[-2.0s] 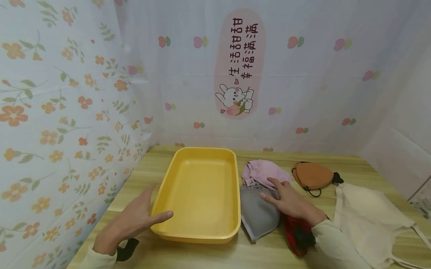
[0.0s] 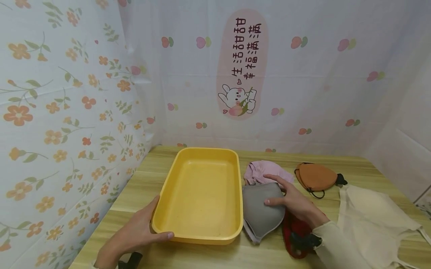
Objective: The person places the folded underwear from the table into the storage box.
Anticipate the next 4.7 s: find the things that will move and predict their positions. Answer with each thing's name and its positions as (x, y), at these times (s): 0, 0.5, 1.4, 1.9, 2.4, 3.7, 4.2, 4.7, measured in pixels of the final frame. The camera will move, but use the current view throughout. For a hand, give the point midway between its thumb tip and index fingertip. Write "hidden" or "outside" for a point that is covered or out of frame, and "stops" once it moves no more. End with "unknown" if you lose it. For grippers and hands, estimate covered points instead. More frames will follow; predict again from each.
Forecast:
folded gray bra: (263, 208) (263, 210) (271, 198) (270, 187) (262, 176) (220, 157) (210, 158) (203, 161)
right hand: (266, 188) (263, 195) (275, 182) (275, 171) (267, 160) (230, 144) (220, 145) (212, 150)

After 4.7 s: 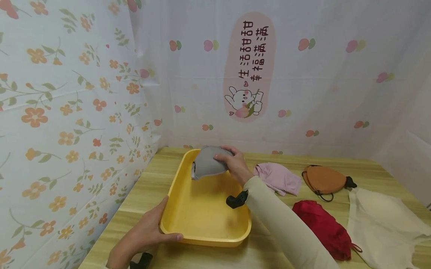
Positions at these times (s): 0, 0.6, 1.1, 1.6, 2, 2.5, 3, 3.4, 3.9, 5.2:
folded gray bra: (210, 162) (203, 170) (200, 174) (199, 176) (200, 176) stops
right hand: (219, 152) (212, 160) (209, 166) (209, 169) (210, 171) (211, 169) (219, 161) (237, 153) (264, 155) (280, 170)

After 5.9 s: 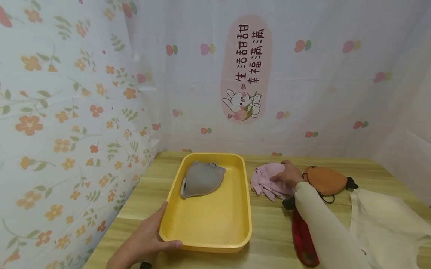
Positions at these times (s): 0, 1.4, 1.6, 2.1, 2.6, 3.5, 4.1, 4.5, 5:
folded pink bra: (271, 181) (271, 171) (271, 169) (270, 160) (268, 154) (257, 144) (243, 145) (229, 154) (216, 161)
right hand: (279, 171) (276, 157) (276, 156) (275, 148) (271, 143) (260, 133) (245, 133) (232, 139) (218, 148)

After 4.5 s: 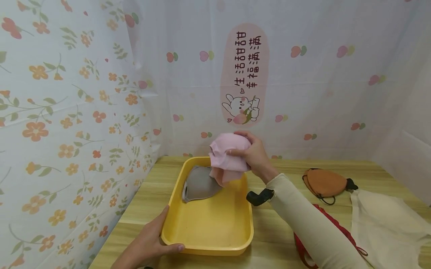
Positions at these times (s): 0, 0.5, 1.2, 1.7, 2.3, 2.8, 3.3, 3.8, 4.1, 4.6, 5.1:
folded pink bra: (229, 155) (216, 163) (206, 174) (205, 178) stops
right hand: (232, 142) (218, 151) (212, 163) (211, 168) (212, 172) (216, 163) (226, 159) (246, 167) (258, 175) (285, 190) (308, 204)

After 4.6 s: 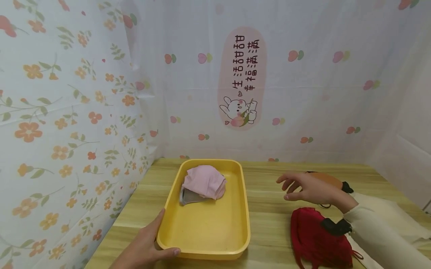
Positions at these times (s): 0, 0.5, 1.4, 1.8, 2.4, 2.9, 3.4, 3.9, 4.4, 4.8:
folded red bra: (319, 238) (319, 238) (319, 238) (317, 241) (318, 242) (316, 236) (305, 218) (293, 203) (282, 194) (279, 189)
right hand: (282, 193) (305, 207) (315, 222) (313, 221) (310, 220) (310, 209) (310, 194) (305, 179) (295, 171) (288, 166)

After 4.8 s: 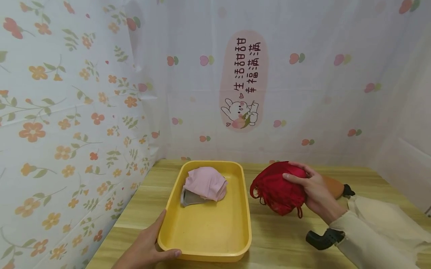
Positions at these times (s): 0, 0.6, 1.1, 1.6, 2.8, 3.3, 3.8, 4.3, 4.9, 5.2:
folded red bra: (280, 188) (269, 184) (263, 183) (252, 183) (224, 204) (220, 214) (216, 219) (211, 223) (206, 226) (204, 228)
right hand: (289, 168) (278, 167) (272, 166) (259, 166) (230, 187) (223, 197) (218, 202) (217, 208) (217, 215) (214, 218)

